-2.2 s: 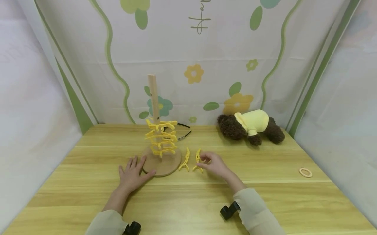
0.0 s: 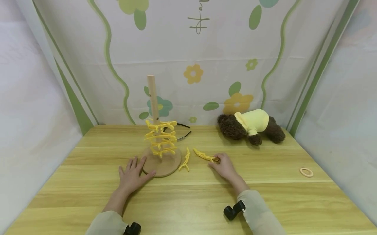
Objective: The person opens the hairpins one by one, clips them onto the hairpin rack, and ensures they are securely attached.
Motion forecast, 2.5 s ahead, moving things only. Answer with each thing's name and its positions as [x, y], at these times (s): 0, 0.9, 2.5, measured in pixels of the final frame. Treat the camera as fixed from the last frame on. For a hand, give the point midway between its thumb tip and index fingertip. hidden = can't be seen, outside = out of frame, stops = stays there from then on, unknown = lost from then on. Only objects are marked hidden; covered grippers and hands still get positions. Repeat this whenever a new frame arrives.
yellow hair clip: [205, 157] [215, 147] [205, 111]
right hand: [210, 161] [224, 150] [217, 110]

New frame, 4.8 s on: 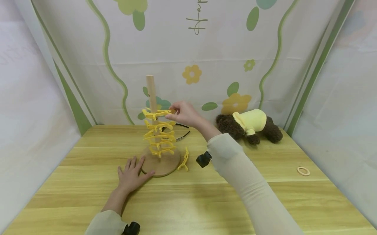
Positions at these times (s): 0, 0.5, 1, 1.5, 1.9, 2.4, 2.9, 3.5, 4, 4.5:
yellow hair clip: [186, 159] [186, 159] [186, 159] [186, 159] [186, 159] [185, 158] [187, 158] [193, 155] [193, 155] [196, 154]
right hand: [166, 114] [173, 109] [185, 132] [187, 154] [185, 163] [186, 167] [191, 164] [200, 160] [198, 162] [201, 160]

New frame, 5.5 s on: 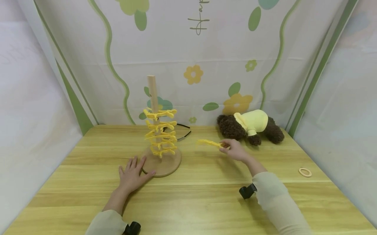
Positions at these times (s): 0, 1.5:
yellow hair clip: [211, 143] [203, 101]
right hand: [220, 147] [215, 104]

